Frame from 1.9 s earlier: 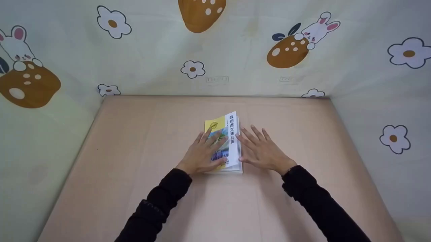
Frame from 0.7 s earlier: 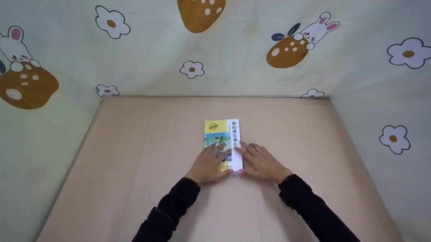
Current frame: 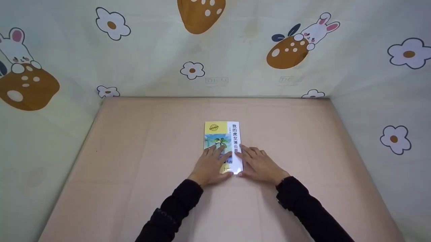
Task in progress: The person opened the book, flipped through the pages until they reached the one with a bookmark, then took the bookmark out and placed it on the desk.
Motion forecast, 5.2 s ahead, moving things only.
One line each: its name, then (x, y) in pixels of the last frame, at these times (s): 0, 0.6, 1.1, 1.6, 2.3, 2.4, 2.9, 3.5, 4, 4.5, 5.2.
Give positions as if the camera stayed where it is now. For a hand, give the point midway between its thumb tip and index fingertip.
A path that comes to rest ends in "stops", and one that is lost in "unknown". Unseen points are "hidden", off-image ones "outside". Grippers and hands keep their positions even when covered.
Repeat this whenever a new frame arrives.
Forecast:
paperback book with yellow and white cover: (223, 147) (223, 147) (223, 147) (223, 146) (223, 145) (223, 145) (223, 145) (221, 145) (212, 145) stops
left hand: (229, 164) (229, 166) (230, 165) (229, 165) (227, 163) (227, 162) (221, 157) (203, 160) (200, 158) (208, 159) (220, 160)

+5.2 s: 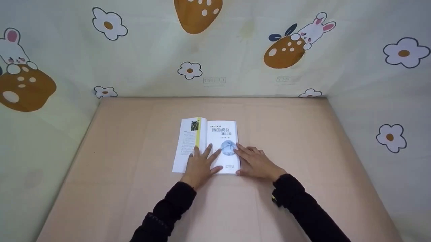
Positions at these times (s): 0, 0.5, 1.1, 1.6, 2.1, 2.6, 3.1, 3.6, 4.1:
left hand: (219, 160) (219, 162) (219, 163) (220, 166) (218, 166) (217, 166) (214, 163) (199, 153) (181, 163)

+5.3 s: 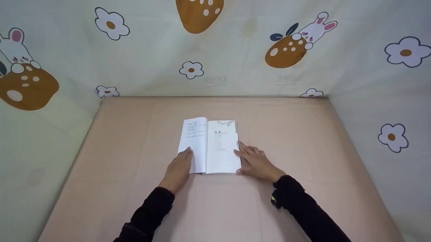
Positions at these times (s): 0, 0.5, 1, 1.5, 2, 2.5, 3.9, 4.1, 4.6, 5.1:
left hand: (185, 159) (190, 160) (190, 160) (192, 159) (193, 159) (201, 165) (179, 161) (183, 159) (187, 162) (188, 162)

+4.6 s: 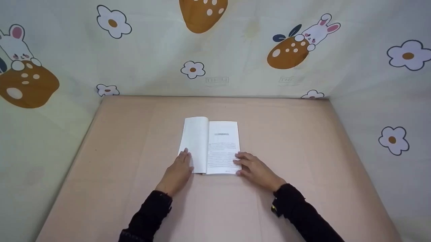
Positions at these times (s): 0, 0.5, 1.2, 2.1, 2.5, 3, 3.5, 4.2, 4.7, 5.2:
left hand: (188, 162) (188, 162) (189, 161) (191, 161) (191, 160) (201, 165) (191, 155) (182, 162) (180, 160) (184, 163)
right hand: (233, 169) (233, 171) (233, 169) (240, 165) (232, 163) (217, 168) (217, 167) (227, 166) (231, 166) (232, 165)

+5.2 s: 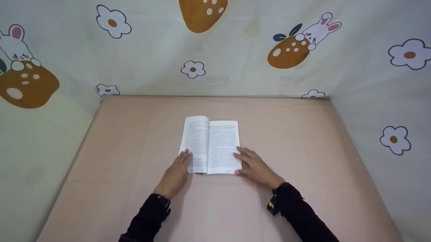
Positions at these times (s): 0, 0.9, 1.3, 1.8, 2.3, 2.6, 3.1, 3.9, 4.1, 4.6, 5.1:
left hand: (184, 163) (189, 163) (189, 163) (189, 163) (189, 163) (195, 162) (204, 162) (188, 157) (184, 158) (182, 162) (184, 160)

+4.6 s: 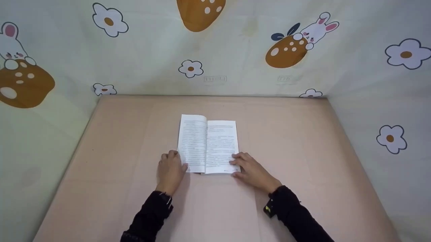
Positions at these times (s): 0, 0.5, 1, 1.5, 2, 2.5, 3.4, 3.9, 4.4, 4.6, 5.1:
right hand: (229, 171) (228, 171) (228, 171) (228, 170) (230, 167) (231, 168) (229, 168) (229, 168) (229, 166) (230, 161) (232, 159)

